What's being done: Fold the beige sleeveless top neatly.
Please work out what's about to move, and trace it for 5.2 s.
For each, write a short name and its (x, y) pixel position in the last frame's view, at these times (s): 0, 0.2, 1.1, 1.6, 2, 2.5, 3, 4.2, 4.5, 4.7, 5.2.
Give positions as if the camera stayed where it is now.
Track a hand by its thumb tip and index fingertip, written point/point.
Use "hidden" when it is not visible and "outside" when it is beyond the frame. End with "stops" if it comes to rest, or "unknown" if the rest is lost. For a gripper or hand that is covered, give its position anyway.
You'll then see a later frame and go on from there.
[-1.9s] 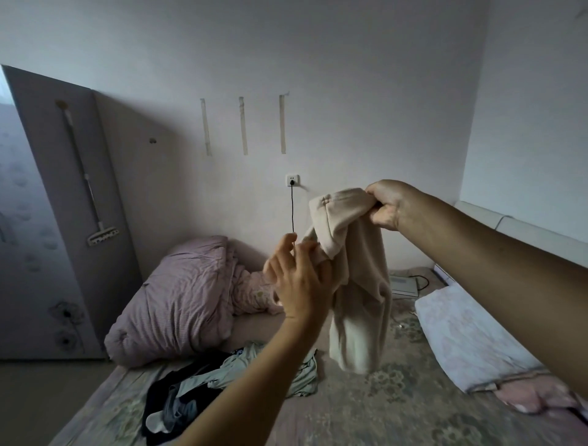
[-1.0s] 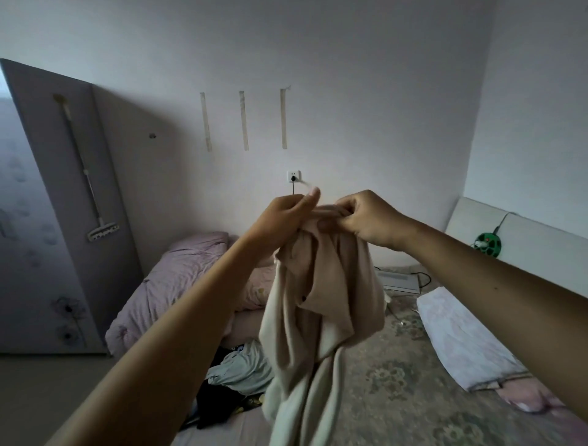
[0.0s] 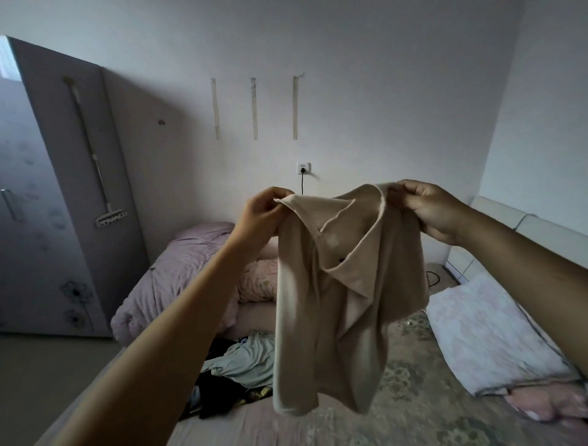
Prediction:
beige sleeveless top: (345, 294) (338, 293) (320, 318) (328, 302) (323, 298) (339, 286) (320, 285) (367, 322) (358, 350) (355, 359) (353, 391)
left hand: (292, 201)/(295, 203) (285, 197)/(290, 194) (301, 210)/(308, 215) (249, 215)/(250, 205) (260, 207)/(270, 205) (263, 198)/(263, 200) (276, 191)/(270, 190) (285, 261)/(282, 263) (287, 293)/(291, 297) (297, 320)/(295, 320) (300, 412)/(299, 420)
right hand: (385, 193)/(378, 194) (391, 199)/(385, 201) (366, 260)/(362, 274) (394, 244)/(373, 236) (407, 231)/(398, 232) (415, 218)/(412, 216) (416, 210)/(405, 214) (441, 262)/(439, 263) (419, 301)/(419, 302) (408, 320)/(409, 320) (425, 416)/(420, 416)

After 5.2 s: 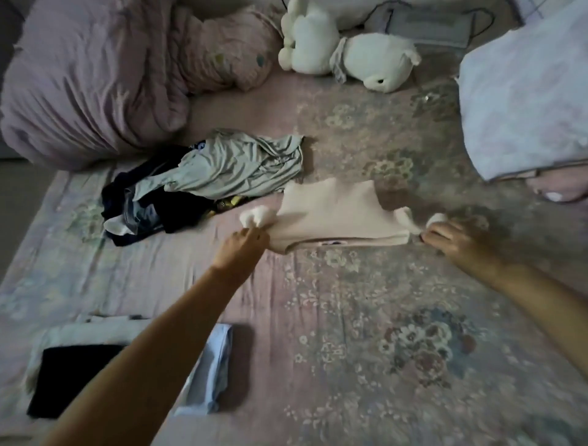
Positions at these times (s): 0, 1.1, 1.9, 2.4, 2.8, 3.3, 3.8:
beige sleeveless top: (333, 213) (331, 322) (336, 323) (336, 329) (337, 327) (335, 325) (333, 321)
left hand: (253, 248)/(254, 254) (257, 364)/(252, 367) (289, 384)/(308, 372) (299, 319)/(300, 318) (303, 262)/(297, 265) (304, 255)/(296, 244) (293, 250)/(293, 253)
right hand: (435, 236)/(427, 236) (410, 344)/(416, 351) (403, 413)/(373, 373) (372, 326)/(369, 317) (356, 258)/(360, 266) (350, 248)/(355, 247) (353, 243)/(357, 240)

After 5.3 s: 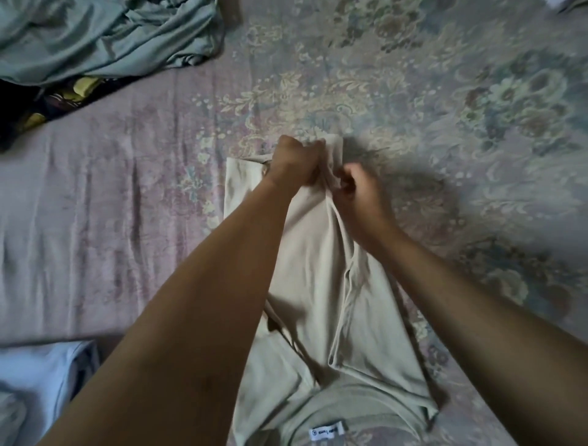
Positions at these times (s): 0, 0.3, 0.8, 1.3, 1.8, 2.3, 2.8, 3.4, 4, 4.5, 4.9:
beige sleeveless top: (317, 290) (319, 287) (345, 293) (355, 297) (340, 298) (334, 299) (312, 304) (341, 295) (346, 315) (357, 304) (335, 301)
left hand: (321, 136)/(316, 156) (335, 143)/(322, 161) (350, 144)/(352, 146) (368, 163)/(373, 158) (273, 265)/(276, 254) (221, 171)/(218, 187) (199, 191)/(194, 203) (256, 160)/(246, 166) (384, 263)/(380, 231) (360, 190)/(355, 190) (347, 172)/(346, 189)
right hand: (332, 181)/(331, 178) (335, 363)/(351, 332) (471, 345)/(469, 352) (486, 321)/(490, 343) (325, 387)/(331, 357) (237, 409)/(247, 403) (177, 428)/(185, 419) (306, 393)/(320, 364) (471, 350)/(484, 346) (410, 353)/(421, 369) (362, 395)/(361, 383)

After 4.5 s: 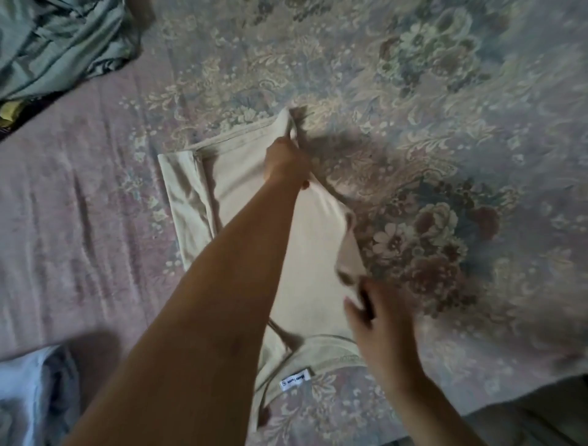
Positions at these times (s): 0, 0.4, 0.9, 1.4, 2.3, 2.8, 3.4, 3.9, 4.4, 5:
beige sleeveless top: (303, 262) (284, 263) (276, 263) (265, 262) (251, 216) (247, 210) (245, 206) (186, 99) (266, 295) (259, 273)
left hand: (294, 158)/(292, 160) (276, 143)/(280, 160) (269, 138)/(264, 140) (239, 440)/(249, 348) (184, 206)/(195, 203) (167, 189)/(173, 191) (179, 180)/(175, 180) (77, 142)/(86, 117) (222, 379)/(226, 357) (184, 293)/(195, 293)
right hand: (348, 293)/(355, 302) (319, 341)/(316, 331) (324, 339)/(322, 320) (378, 354)/(333, 313) (284, 157)/(281, 164) (291, 146)/(296, 134) (274, 150)/(274, 151) (303, 112)/(285, 81) (364, 329)/(360, 327) (325, 230)/(332, 253)

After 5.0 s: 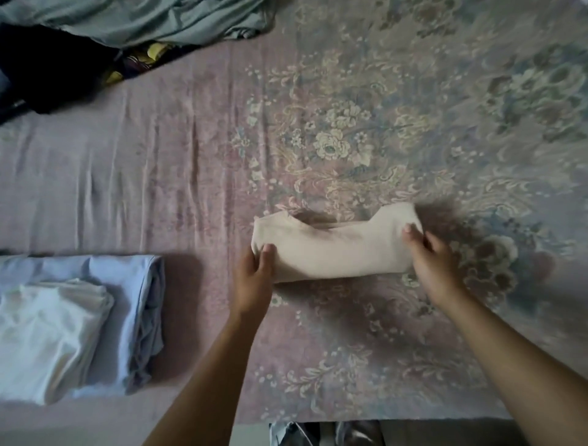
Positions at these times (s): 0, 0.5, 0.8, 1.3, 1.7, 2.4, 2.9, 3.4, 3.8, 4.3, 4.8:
beige sleeveless top: (335, 248) (334, 261) (342, 261) (373, 253) (383, 266) (375, 252) (279, 290) (33, 301) (128, 322) (142, 326) (139, 326)
folded white garment: (53, 340) (53, 340) (53, 340) (53, 340) (53, 340) (53, 340) (53, 340) (53, 340) (53, 340) (63, 311) (68, 303)
left hand: (270, 246)/(277, 248) (289, 263)/(268, 270) (295, 265)/(286, 261) (393, 266)/(405, 260) (375, 280)/(376, 246) (379, 296)/(377, 247) (264, 337)/(269, 297) outside (111, 384)/(116, 352) (9, 366)/outside (0, 328)/outside
right hand: (402, 229)/(401, 250) (391, 254)/(412, 238) (330, 305)/(331, 268) (404, 246)/(408, 243) (425, 267)/(424, 255) (396, 281)/(388, 241) (338, 343)/(292, 294) (44, 301)/outside (120, 317)/(65, 346) (106, 355)/(79, 301) (92, 347)/(90, 314)

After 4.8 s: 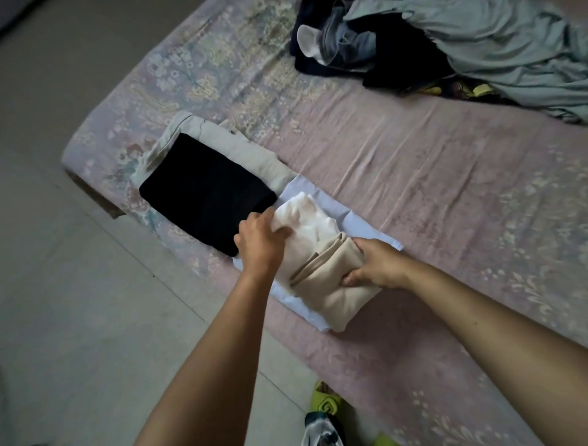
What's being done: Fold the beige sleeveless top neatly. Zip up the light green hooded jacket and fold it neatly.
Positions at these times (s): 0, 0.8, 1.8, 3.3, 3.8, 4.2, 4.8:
beige sleeveless top: (333, 280) (340, 272) (317, 257) (317, 257) hidden hidden hidden
folded white garment: (301, 228) (294, 235) (289, 229) hidden hidden hidden hidden
light green jacket: (510, 51) (510, 51) (510, 51) outside outside outside hidden
left hand: (285, 222)/(274, 212) (264, 221)/(255, 202) (476, 225)/(460, 208) (539, 280)/(566, 252) (572, 303)/(587, 278) (570, 303)/(586, 280) unknown
right hand: (339, 281)/(338, 254) (340, 269)/(361, 241) (498, 241)/(498, 214) outside outside outside unknown

